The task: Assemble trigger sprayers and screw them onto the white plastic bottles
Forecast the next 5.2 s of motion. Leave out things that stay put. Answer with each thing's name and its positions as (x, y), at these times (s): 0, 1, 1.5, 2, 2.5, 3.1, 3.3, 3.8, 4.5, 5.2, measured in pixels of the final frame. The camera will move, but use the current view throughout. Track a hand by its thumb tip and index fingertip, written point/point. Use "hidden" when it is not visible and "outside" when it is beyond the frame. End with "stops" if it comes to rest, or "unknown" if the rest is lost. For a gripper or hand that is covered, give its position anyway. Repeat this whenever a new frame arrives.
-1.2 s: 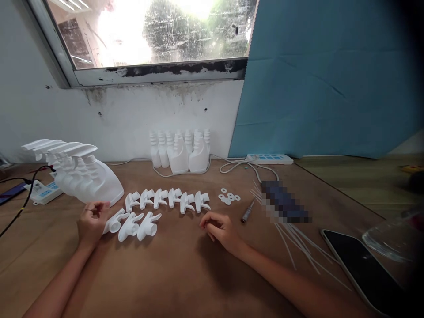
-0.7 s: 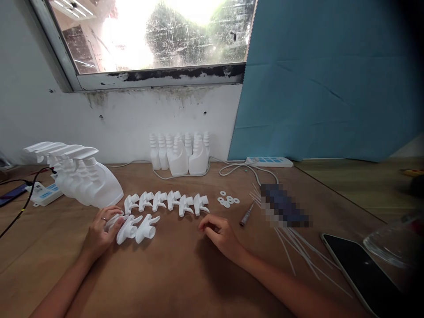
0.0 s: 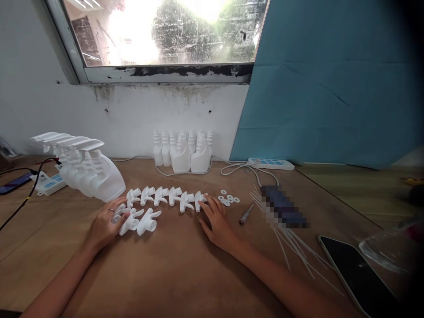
white trigger sprayer head: (200, 201) (199, 206) (200, 213) (203, 206) (203, 206) (205, 208) (204, 209) (200, 231) (202, 235) (202, 236)
white trigger sprayer head: (186, 201) (186, 201) (186, 201) (187, 204) (174, 218) (171, 217) stops
left hand: (128, 213)/(128, 200) (123, 208)/(125, 203) (124, 208)/(125, 203) (123, 209)/(124, 203) (123, 209)/(124, 203) (182, 294)/(186, 290) (212, 293)/(213, 290) (205, 248)/(206, 229) (198, 240)/(204, 225) (198, 242)/(205, 229)
right hand: (204, 218)/(198, 203) (204, 217)/(199, 218) (202, 213)/(196, 210) (192, 227)/(186, 219) (183, 241)/(173, 233) (220, 213)/(207, 205) (215, 215)/(206, 206) (203, 232)/(201, 219) (227, 204)/(225, 203) (226, 203)/(223, 200)

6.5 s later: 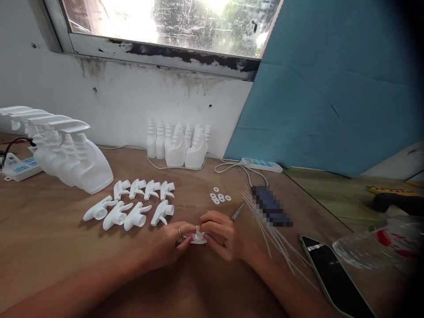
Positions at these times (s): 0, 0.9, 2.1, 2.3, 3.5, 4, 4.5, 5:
thin translucent dip tube: hidden hidden hidden hidden hidden (270, 221) (249, 222) (231, 204)
left hand: (189, 238)/(198, 235) (187, 241)/(201, 237) (189, 241)/(198, 240) (189, 240)/(198, 239) (195, 240)/(198, 238) (193, 241)/(197, 228) (193, 242)/(201, 226) (192, 243)/(202, 226)
right hand: (207, 236)/(201, 235) (204, 236)/(202, 240) (202, 233)/(197, 238) (202, 232)/(196, 236) (254, 207)/(254, 211) (262, 196)/(262, 201) (260, 173)/(254, 166) (210, 203)/(198, 200)

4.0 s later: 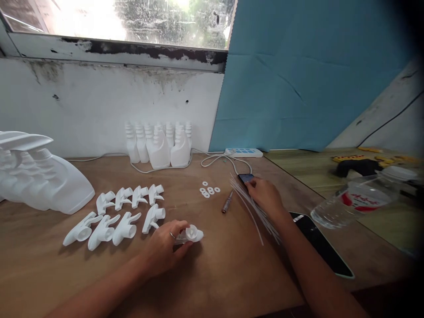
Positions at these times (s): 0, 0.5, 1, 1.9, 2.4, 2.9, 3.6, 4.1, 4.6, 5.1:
white trigger sprayer head: (191, 235) (190, 235) (189, 235) (188, 235) (190, 237) (190, 237) (189, 237) (189, 238) (185, 239) (184, 240)
thin translucent dip tube: (257, 205) (236, 211) (218, 196) (212, 198) (214, 186) (212, 188) (217, 189) (210, 188) (200, 188) (192, 191)
left hand: (187, 240)/(189, 227) (187, 242)/(192, 225) (186, 243)/(194, 224) (186, 244)/(192, 229) (187, 244)/(193, 228) (187, 244)/(194, 228) (187, 244)/(194, 228) (188, 245)/(192, 232) (189, 246)/(190, 238) (188, 243)/(185, 244)
right hand: (246, 183)/(247, 187) (239, 162)/(234, 157) (198, 200)/(186, 199) (203, 199)/(207, 222) (199, 202)/(211, 220) (198, 205)/(210, 223) (199, 204)/(210, 224) (196, 206)/(205, 228) (190, 207)/(198, 228) (182, 209)/(192, 227)

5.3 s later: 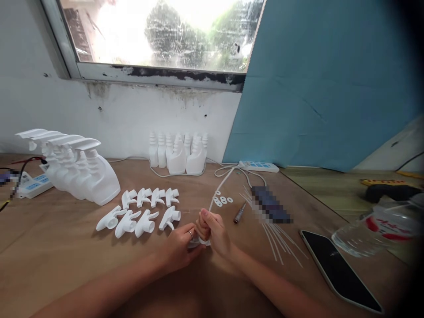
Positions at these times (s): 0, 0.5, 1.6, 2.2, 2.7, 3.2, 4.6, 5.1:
white trigger sprayer head: (199, 242) (202, 243) (250, 191) (254, 192) (252, 187) (255, 173) (230, 184) (209, 174)
white plastic bottle: (176, 156) (176, 156) (178, 157) (170, 164) (191, 171) (221, 215) (234, 230) (206, 213)
thin translucent dip tube: (215, 194) (224, 194) (222, 175) (215, 180) (228, 181) hidden hidden hidden
left hand: (203, 245)/(202, 242) (204, 246)/(205, 241) (172, 163)/(168, 159) (156, 171)/(158, 162) (176, 175)/(179, 166) (204, 218)/(201, 205) (229, 179)/(225, 162) (210, 172)/(206, 165)
right hand: (204, 210)/(209, 228) (209, 213)/(205, 227) (251, 184)/(248, 182) (252, 184)/(250, 184) (251, 183)/(251, 179) (248, 177)/(245, 171) (213, 198)/(234, 169) (195, 185)/(201, 180)

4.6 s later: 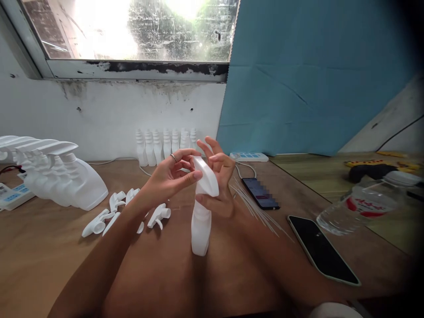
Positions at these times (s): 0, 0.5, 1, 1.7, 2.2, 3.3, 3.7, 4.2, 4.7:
white trigger sprayer head: (205, 178) (188, 169) (183, 170) (181, 173) (183, 174) (14, 187) (41, 157) (73, 159) (69, 162)
white plastic bottle: (201, 225) (184, 210) (182, 210) (182, 213) (182, 214) (76, 233) (74, 191) (94, 189) (95, 189)
left hand: (203, 173)/(201, 156) (186, 168)/(184, 160) (182, 169)/(180, 163) (180, 173)/(177, 171) (180, 174)/(176, 172) (71, 253)/(52, 233) (86, 199)/(60, 194) (102, 195)/(84, 191) (99, 196)/(81, 188)
right hand: (189, 193)/(208, 162) (175, 181)/(183, 176) (183, 189)/(177, 186) (180, 187)/(178, 191) (179, 189)/(179, 180) (177, 236)/(168, 203) (217, 191)/(215, 187) (227, 187)/(224, 186) (235, 189)/(229, 189)

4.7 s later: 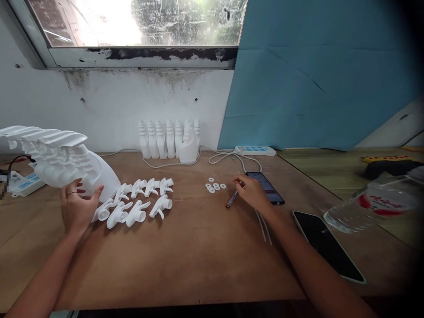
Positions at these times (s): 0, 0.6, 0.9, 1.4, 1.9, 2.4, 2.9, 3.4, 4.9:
white trigger sprayer head: (72, 152) (73, 143) stops
white trigger sprayer head: (160, 206) (160, 206) (160, 206) (169, 205) (183, 220) (185, 220) (187, 219) (186, 218) (183, 217)
small white washer: hidden (217, 186) (218, 190) (209, 190) (192, 207) (187, 214) (187, 215) (187, 214) hidden
left hand: (102, 186)/(85, 177) (159, 189)/(163, 177) (149, 185)/(147, 171) (171, 210)/(177, 206) (182, 222)/(185, 208) (182, 224)/(191, 218) (184, 226)/(191, 220) (185, 225)/(192, 221) (183, 224)/(184, 212)
right hand: (238, 182)/(232, 182) (220, 192)/(215, 188) (221, 191)/(219, 193) (213, 192)/(211, 194) (199, 210)/(196, 211) (195, 224)/(187, 221) (193, 225)/(185, 220) (193, 221)/(185, 221) (252, 181)/(251, 184)

